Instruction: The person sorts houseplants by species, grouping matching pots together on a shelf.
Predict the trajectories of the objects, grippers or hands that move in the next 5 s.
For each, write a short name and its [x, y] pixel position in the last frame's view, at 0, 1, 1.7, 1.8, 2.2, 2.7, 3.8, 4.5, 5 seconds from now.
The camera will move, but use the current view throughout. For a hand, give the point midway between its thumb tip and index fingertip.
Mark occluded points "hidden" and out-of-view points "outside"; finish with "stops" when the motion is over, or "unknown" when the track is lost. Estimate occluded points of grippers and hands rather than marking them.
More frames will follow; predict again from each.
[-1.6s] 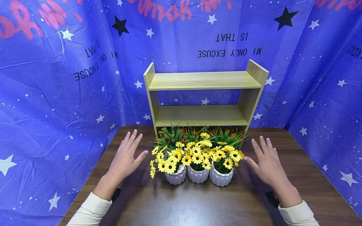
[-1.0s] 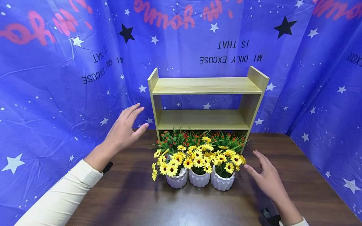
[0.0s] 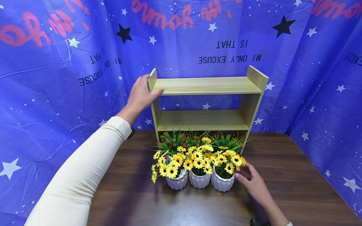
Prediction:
yellow daisies in white ribbed pot: [224, 172] [224, 172] [224, 171] [224, 171] [224, 170] [226, 166] [243, 137] [250, 103] [251, 86]
right hand: [240, 168] [232, 178] [227, 176] [226, 176] [225, 173] [228, 170] [244, 141] [250, 110] [252, 92]

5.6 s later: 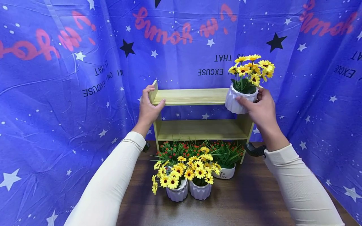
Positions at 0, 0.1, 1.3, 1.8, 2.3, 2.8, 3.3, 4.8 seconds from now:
yellow daisies in white ribbed pot: [245, 86] [245, 85] [237, 75] stops
right hand: [247, 92] [246, 91] [241, 80] [241, 79] [247, 92] [245, 123] [232, 145] [204, 180]

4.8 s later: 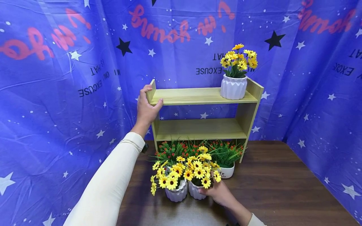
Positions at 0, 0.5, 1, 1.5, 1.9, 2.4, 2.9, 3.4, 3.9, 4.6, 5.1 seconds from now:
yellow daisies in white ribbed pot: [200, 178] [199, 178] [200, 178] [201, 175] [203, 170] [212, 157] [217, 136] [216, 107] [211, 88] [205, 78] [204, 75]
right hand: [204, 180] [205, 181] [204, 180] [202, 180] [205, 176] [211, 165] [218, 144] [216, 115] [211, 97] [206, 85] [206, 82]

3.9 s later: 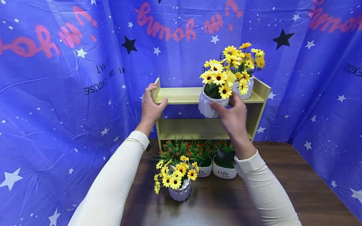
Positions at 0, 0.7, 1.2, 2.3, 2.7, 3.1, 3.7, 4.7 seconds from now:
yellow daisies in white ribbed pot: [217, 88] [211, 77] [210, 74] stops
right hand: [217, 96] [212, 84] [212, 81] [225, 143] [211, 167] [193, 180] [184, 187] [180, 186]

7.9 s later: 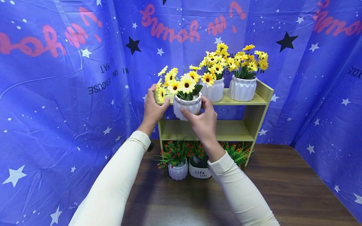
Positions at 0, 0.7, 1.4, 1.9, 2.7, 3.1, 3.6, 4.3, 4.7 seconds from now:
yellow daisies in white ribbed pot: [186, 95] [183, 85] [181, 79] stops
right hand: [189, 102] [186, 92] [183, 86] [191, 88] [241, 122] [256, 148] [246, 165] [238, 169] [234, 167]

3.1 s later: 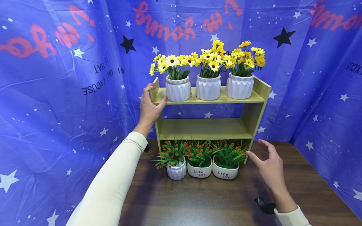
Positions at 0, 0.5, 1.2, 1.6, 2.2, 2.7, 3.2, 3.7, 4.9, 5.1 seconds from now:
red-flowered grass in white oval Life pot: [227, 161] [227, 161] [227, 161] [228, 161] [229, 161] [232, 162] [239, 162] [246, 151] [234, 124] [234, 123]
right hand: [254, 146] [245, 163] [237, 168] [233, 166] [234, 166] [238, 165] [245, 165] [252, 157] [242, 129] [240, 125]

